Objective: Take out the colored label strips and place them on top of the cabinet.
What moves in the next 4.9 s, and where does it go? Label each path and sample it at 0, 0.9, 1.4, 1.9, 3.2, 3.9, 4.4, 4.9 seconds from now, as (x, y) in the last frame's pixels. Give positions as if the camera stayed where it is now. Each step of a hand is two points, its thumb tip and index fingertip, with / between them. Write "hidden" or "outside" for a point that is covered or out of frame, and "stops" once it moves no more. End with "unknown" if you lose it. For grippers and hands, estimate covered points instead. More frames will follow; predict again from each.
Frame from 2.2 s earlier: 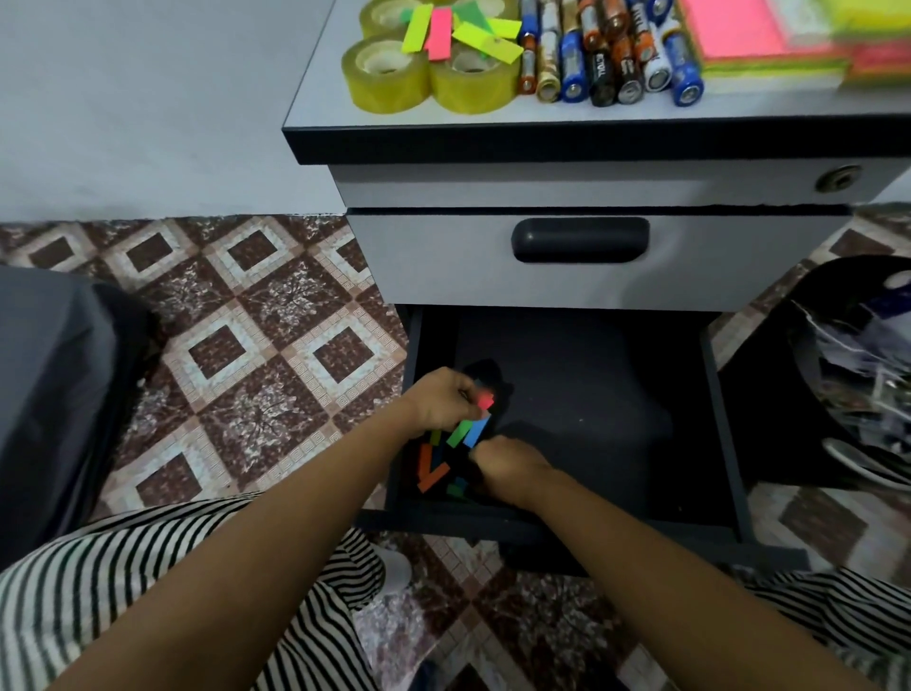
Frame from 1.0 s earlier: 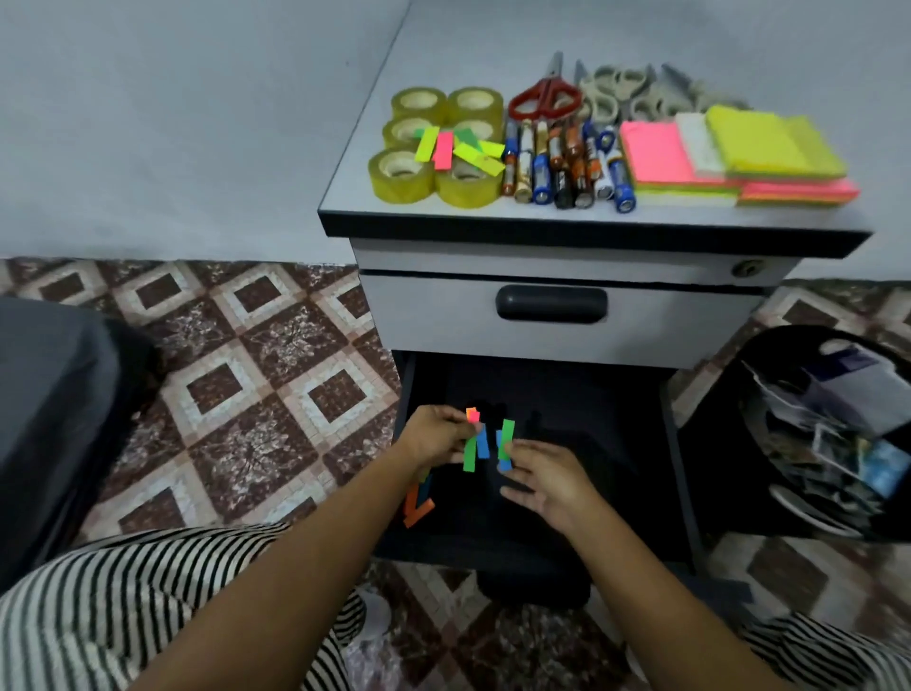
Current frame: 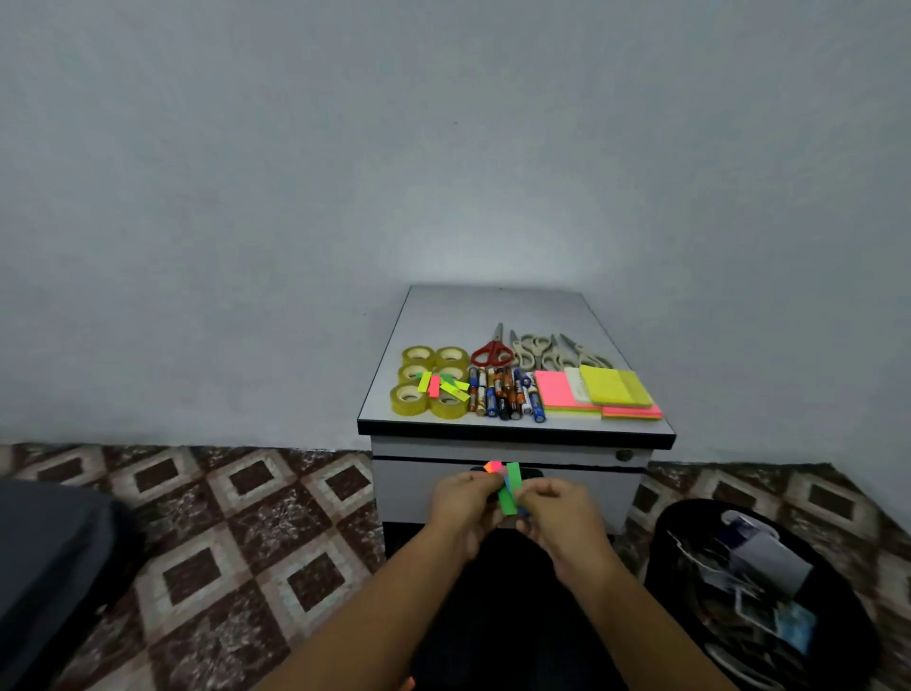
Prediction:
green, pink and blue label strips: (507, 486) (440, 361) (443, 369) (439, 376) stops
blue, yellow and pink label strips: hidden hidden hidden (437, 584) (437, 584) (437, 584) (439, 596) (440, 603)
left hand: (503, 480)/(500, 486) (434, 359)/(431, 364) (442, 359)/(429, 372) (424, 364)/(427, 365) (443, 618)/(440, 617) (419, 639)/(414, 614) (415, 629)/(416, 609) (414, 627)/(409, 618)
right hand: (519, 500)/(511, 499) (452, 362)/(447, 363) (458, 368)/(459, 380) (467, 368)/(470, 378) (457, 614)/(457, 607) (452, 608)/(435, 584) (453, 615)/(445, 603) (458, 621)/(450, 608)

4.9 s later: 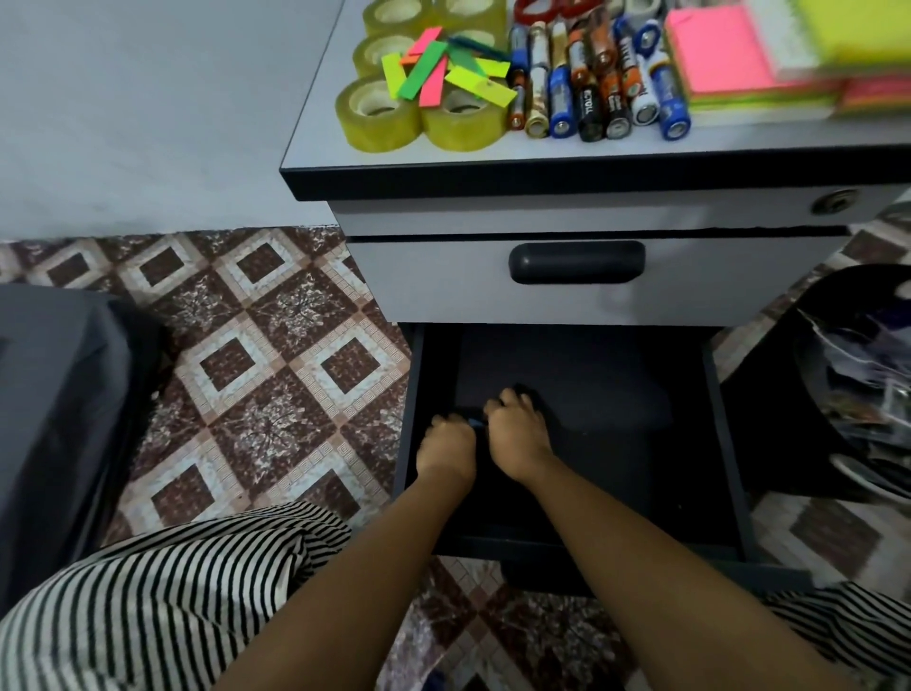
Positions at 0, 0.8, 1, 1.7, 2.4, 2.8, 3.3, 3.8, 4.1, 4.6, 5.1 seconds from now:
blue, yellow and pink label strips: (477, 423) (488, 438) (489, 433) (506, 417) (535, 274) outside (475, 24) (467, 45) stops
left hand: (449, 433)/(445, 420) (485, 438)/(479, 432) (488, 428)/(486, 423) (500, 394)/(496, 395) (514, 277)/(497, 273) outside/(441, 10) (445, 6)/(446, 13) outside (519, 72)/(513, 90) (509, 419)/(506, 405) (470, 494)/(461, 469)
right hand: (501, 424)/(492, 408) (489, 436)/(489, 430) (488, 437)/(490, 431) (512, 413)/(514, 406) (560, 239)/(555, 236) outside/(511, 14) (499, 22)/(490, 25) outside (545, 42)/(543, 33) (517, 416)/(517, 402) (505, 475)/(498, 460)

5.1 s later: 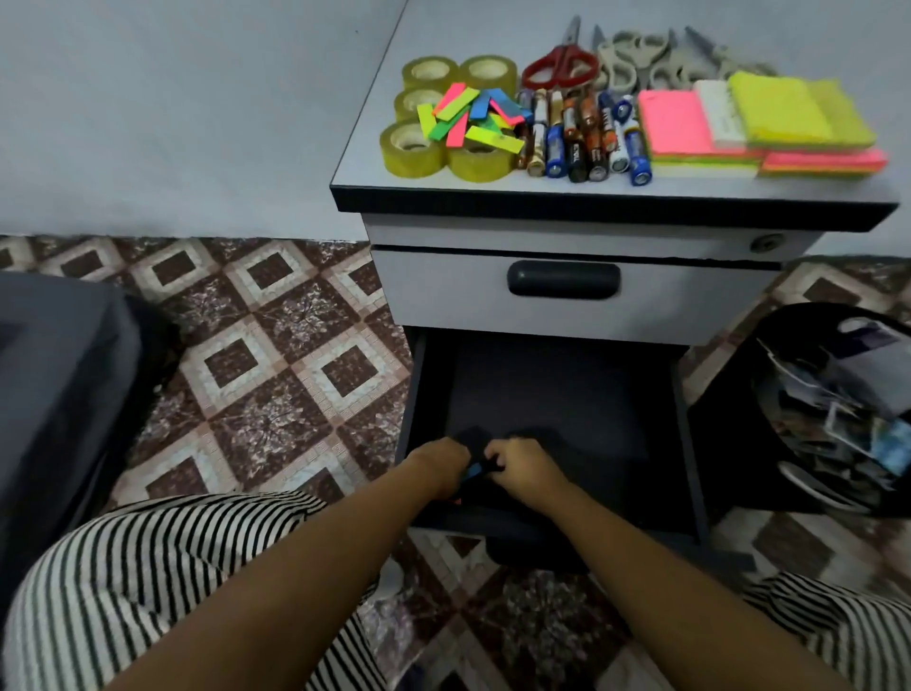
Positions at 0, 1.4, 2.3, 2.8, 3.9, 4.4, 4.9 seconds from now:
orange, green and blue label strips: (468, 476) (481, 442) (486, 437) (502, 403) (475, 96) (478, 124) (480, 123)
left hand: (459, 486)/(452, 465) (483, 435)/(472, 432) (481, 440)/(480, 432) (496, 406)/(501, 406) (446, 79)/(439, 88) (466, 103)/(453, 89) (468, 93)/(459, 93)
right hand: (492, 469)/(486, 457) (486, 442)/(485, 438) (493, 439)/(491, 437) (509, 398)/(506, 394) (508, 77)/(509, 94) (500, 91)/(508, 101) (507, 105)/(518, 101)

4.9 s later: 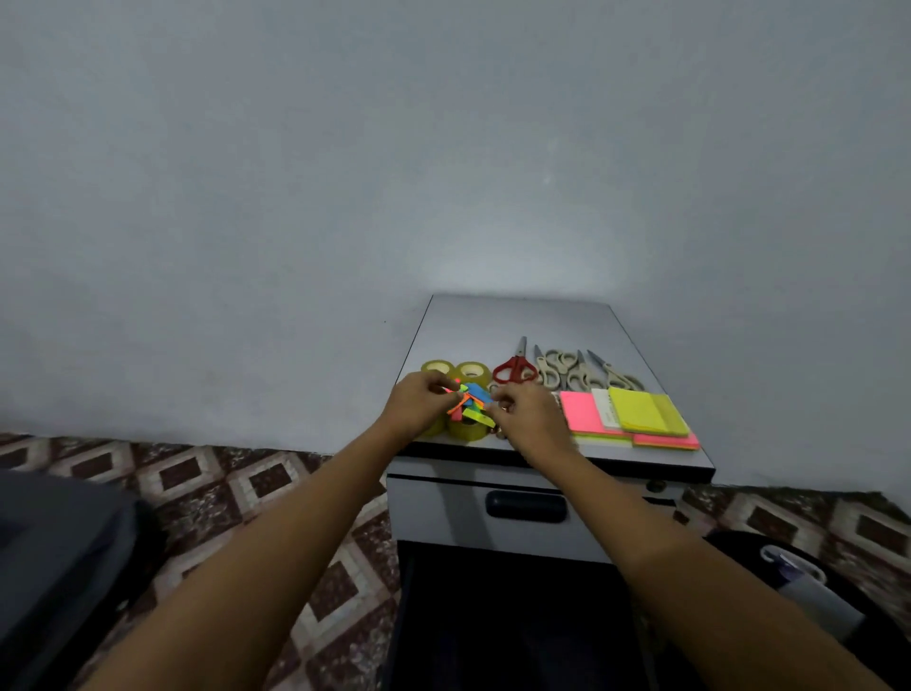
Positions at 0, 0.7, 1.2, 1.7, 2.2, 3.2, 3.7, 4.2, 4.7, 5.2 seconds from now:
pink, blue and yellow label strips: outside outside outside outside outside (475, 647) (493, 667) (485, 674) (483, 673) (485, 631)
left hand: (462, 394)/(456, 391) (444, 673)/(449, 674) (417, 684)/(420, 684) (407, 690)/(414, 688) outside/(416, 684) (459, 626)/(471, 636) (409, 686)/(407, 687) (405, 689)/(413, 684) (413, 681)/(416, 679) (477, 608)/(485, 634)
right hand: (484, 401)/(490, 396) (478, 678)/(478, 664) outside outside/(449, 685) outside (485, 647)/(480, 644) (501, 679)/(495, 669) (497, 686)/(491, 676) (495, 683)/(489, 673) (498, 637)/(493, 631)

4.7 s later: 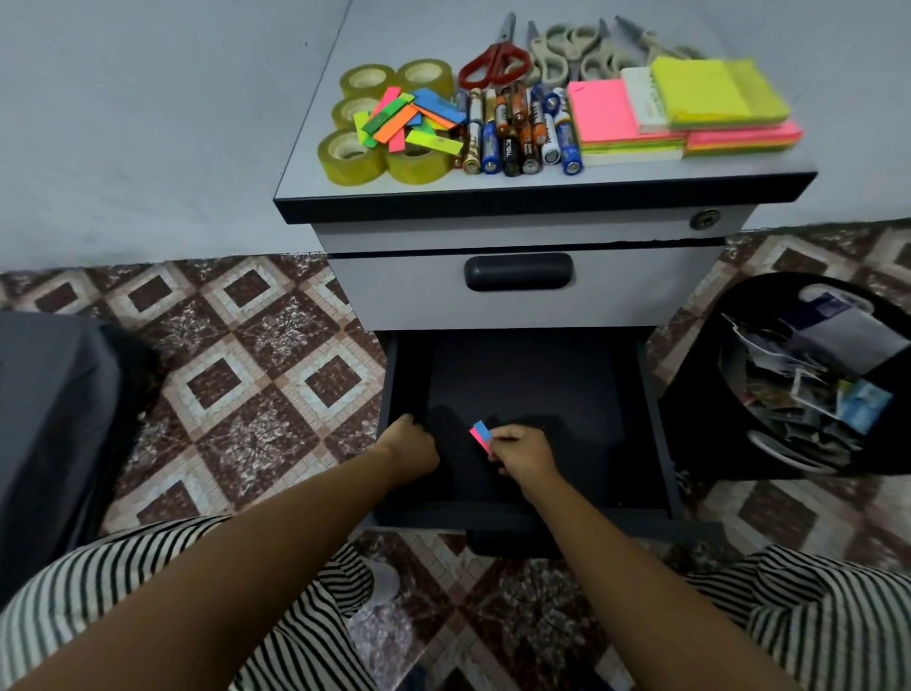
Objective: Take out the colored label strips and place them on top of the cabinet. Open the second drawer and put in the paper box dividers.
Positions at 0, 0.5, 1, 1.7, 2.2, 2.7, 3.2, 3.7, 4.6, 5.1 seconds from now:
pink, blue and yellow label strips: (481, 436) (478, 405) (462, 353) (396, 65) (412, 103) (412, 111) stops
gray drawer with black interior: (520, 433) (520, 433) (520, 433) (520, 433) (520, 433) (520, 433) (517, 449) (518, 420) (515, 382) (513, 364)
left hand: (411, 451)/(415, 447) (467, 386)/(477, 409) (465, 367)/(482, 374) (376, 75)/(374, 63) (397, 94)/(372, 64) (452, 347)/(460, 334) (459, 520)/(466, 493) (459, 461)/(465, 438) (487, 436)/(484, 382) (483, 415)/(479, 358)
right hand: (493, 444)/(487, 436) (491, 410)/(485, 405) (471, 367)/(465, 370) (431, 56)/(428, 81) (435, 94)/(445, 101) (512, 370)/(509, 339) (573, 522)/(563, 504) (572, 460)/(560, 436) (522, 467)/(527, 402) (521, 414)/(531, 357)

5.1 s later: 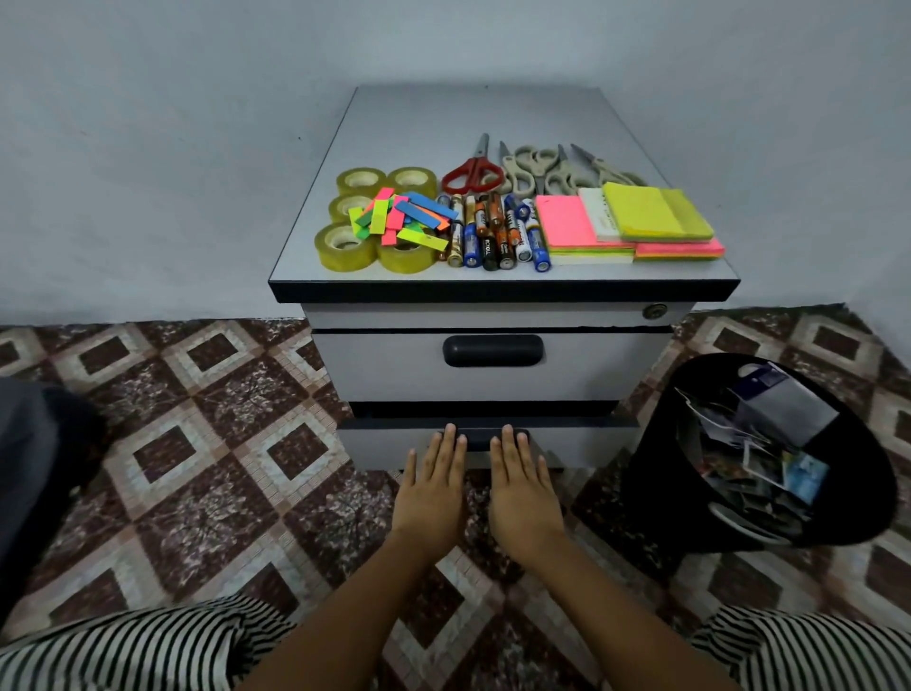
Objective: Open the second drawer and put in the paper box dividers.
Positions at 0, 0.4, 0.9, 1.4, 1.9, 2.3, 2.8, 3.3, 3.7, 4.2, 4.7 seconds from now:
gray drawer with cardboard dividers: (492, 366) (492, 366) (492, 366) (493, 369) (494, 379) (491, 380) (496, 434) (506, 467) (506, 491) (507, 518) (512, 539)
left hand: (458, 489)/(455, 431) (469, 466)/(456, 411) (457, 367)/(473, 360) (457, 367)/(472, 356) (460, 368)/(454, 353) (453, 369)/(443, 354) (471, 415)/(451, 394) (465, 473)/(458, 450) (458, 508)/(447, 489) (466, 527)/(446, 554) (471, 536)/(442, 600)
right hand: (495, 488)/(505, 430) (489, 468)/(496, 414) (523, 360)/(510, 358) (523, 360)/(509, 358) (533, 347)/(535, 337) (515, 350)/(530, 331) (528, 410)/(541, 397) (548, 468)/(543, 454) (551, 513)/(545, 492) (544, 540)/(549, 536) (538, 569)/(577, 615)

